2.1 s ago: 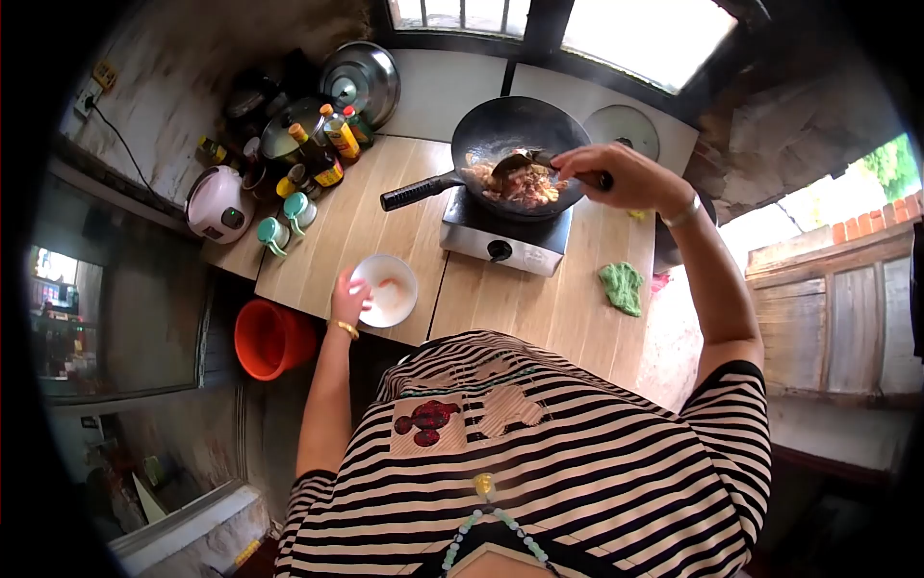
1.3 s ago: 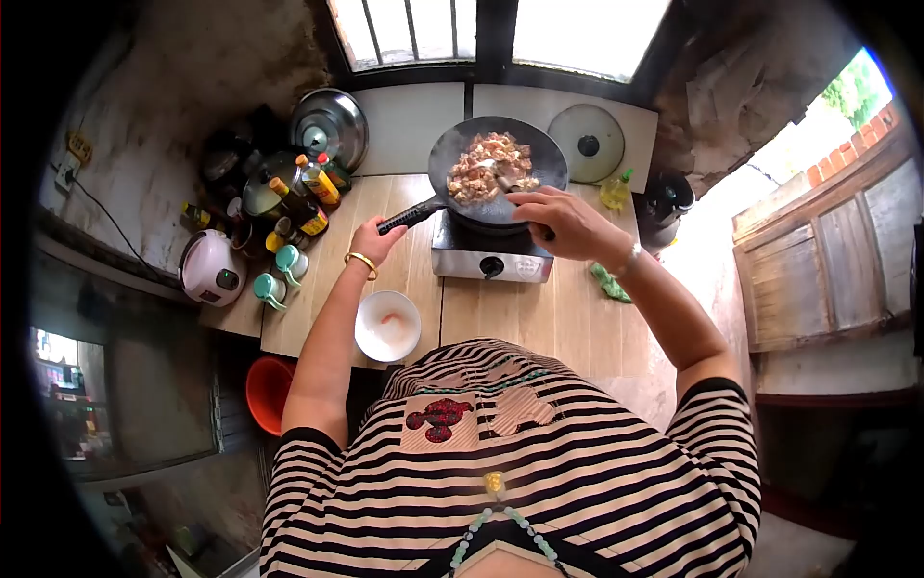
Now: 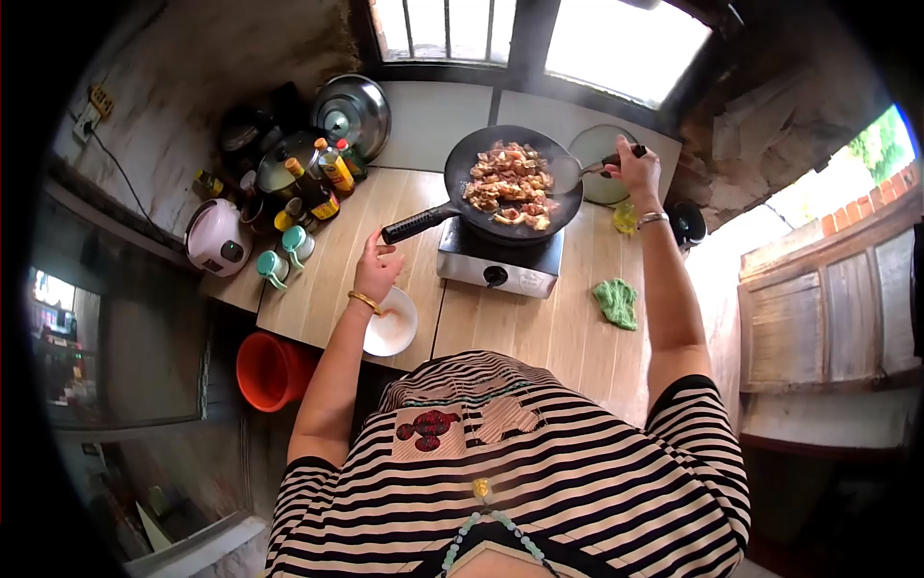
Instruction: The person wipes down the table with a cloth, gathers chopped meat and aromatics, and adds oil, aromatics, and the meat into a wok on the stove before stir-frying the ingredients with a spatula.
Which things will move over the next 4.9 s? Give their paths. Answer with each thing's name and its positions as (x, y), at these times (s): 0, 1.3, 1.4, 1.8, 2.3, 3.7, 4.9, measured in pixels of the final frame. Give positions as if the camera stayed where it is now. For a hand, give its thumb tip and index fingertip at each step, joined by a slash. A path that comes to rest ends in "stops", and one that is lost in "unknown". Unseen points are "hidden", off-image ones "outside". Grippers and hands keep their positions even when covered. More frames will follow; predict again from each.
metal spatula with dark handle: (589, 168) (549, 198) (550, 216) (536, 232) (532, 212) (570, 182) (524, 139)
right hand: (618, 140)/(615, 153) (583, 218)/(570, 213) (579, 246)/(571, 238) (554, 263)/(550, 249) (546, 232)/(545, 223) (596, 179)/(592, 179) (564, 119)/(553, 118)

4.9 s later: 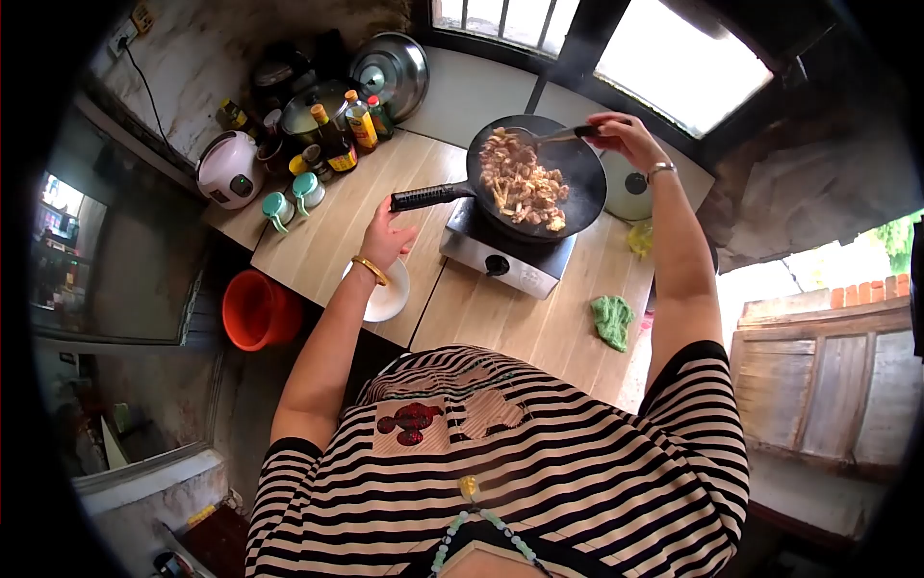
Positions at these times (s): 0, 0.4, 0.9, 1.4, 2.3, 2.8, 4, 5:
metal spatula with dark handle: (557, 136) (555, 199) (539, 214) (544, 221) (570, 208) (591, 181) (561, 202) (577, 208)
left hand: (414, 228)/(390, 196) (416, 228)/(393, 196) (418, 230)/(394, 195) (416, 233)/(392, 195) (404, 236)/(390, 203) (383, 280)/(385, 270) (416, 216)/(398, 189) (411, 221)/(395, 191)
right hand: (603, 126)/(592, 122) (593, 232)/(579, 220) (555, 251)/(540, 237) (543, 271)/(535, 250) (591, 232)/(591, 221) (620, 172)/(613, 173) (590, 245)/(576, 237) (595, 238)/(594, 231)

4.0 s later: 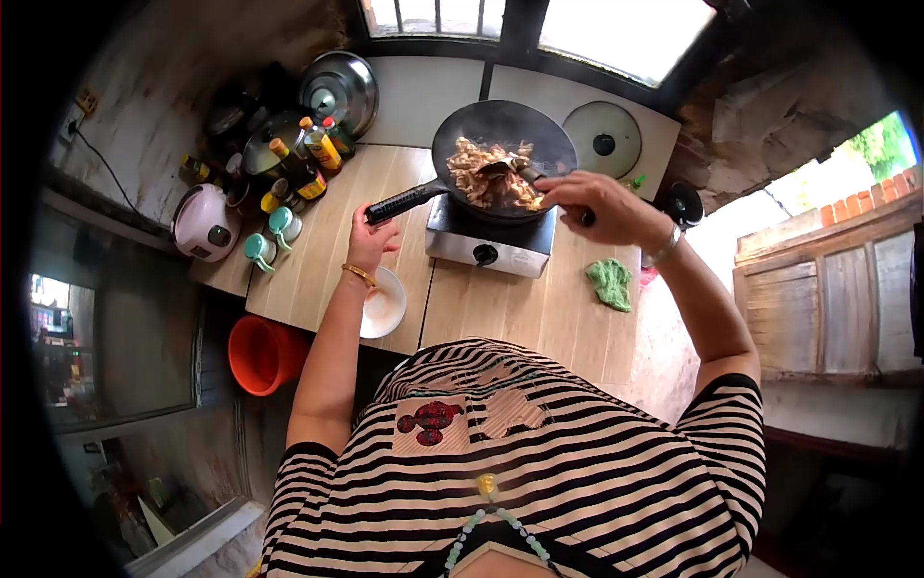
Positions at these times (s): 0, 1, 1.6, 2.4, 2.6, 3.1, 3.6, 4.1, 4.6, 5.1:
metal spatula with dark handle: (531, 178) (549, 180) (551, 149) (525, 122) (517, 117) (523, 208) (509, 202) (495, 197) (504, 174) (531, 190)
right hand: (570, 213)/(554, 209) (573, 206)/(571, 198) (567, 144)/(562, 143) (569, 93)/(558, 98) (544, 108)/(528, 102) (564, 239)/(546, 230) (526, 240)/(523, 222) (505, 233)/(503, 216) (504, 215)/(503, 198) (541, 232)/(541, 217)

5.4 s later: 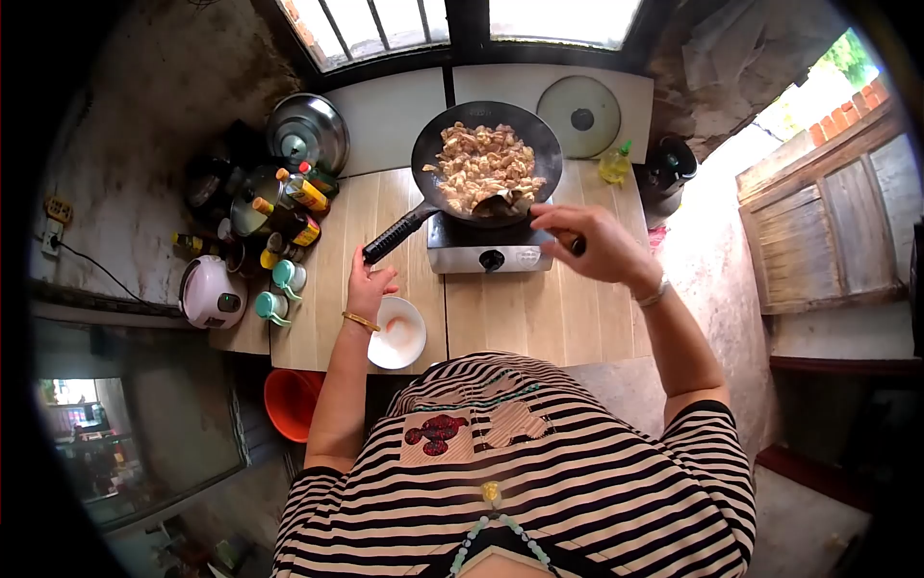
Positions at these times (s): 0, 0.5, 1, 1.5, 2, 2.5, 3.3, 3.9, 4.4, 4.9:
metal spatula with dark handle: (528, 214) (551, 147) (519, 150) (530, 110) (474, 144) (527, 193) (515, 186) (496, 184) (482, 201) (496, 184)
black wok with long handle: (487, 162) (473, 164) (465, 162) (471, 160) (477, 159) (475, 163) stops
right hand: (552, 246)/(545, 228) (582, 125)/(580, 133) (551, 142)/(544, 139) (575, 91)/(565, 90) (514, 151)/(495, 150) (593, 231)/(571, 222) (543, 215)/(531, 202) (530, 202)/(520, 186) (498, 228)/(491, 219) (515, 222)/(505, 210)

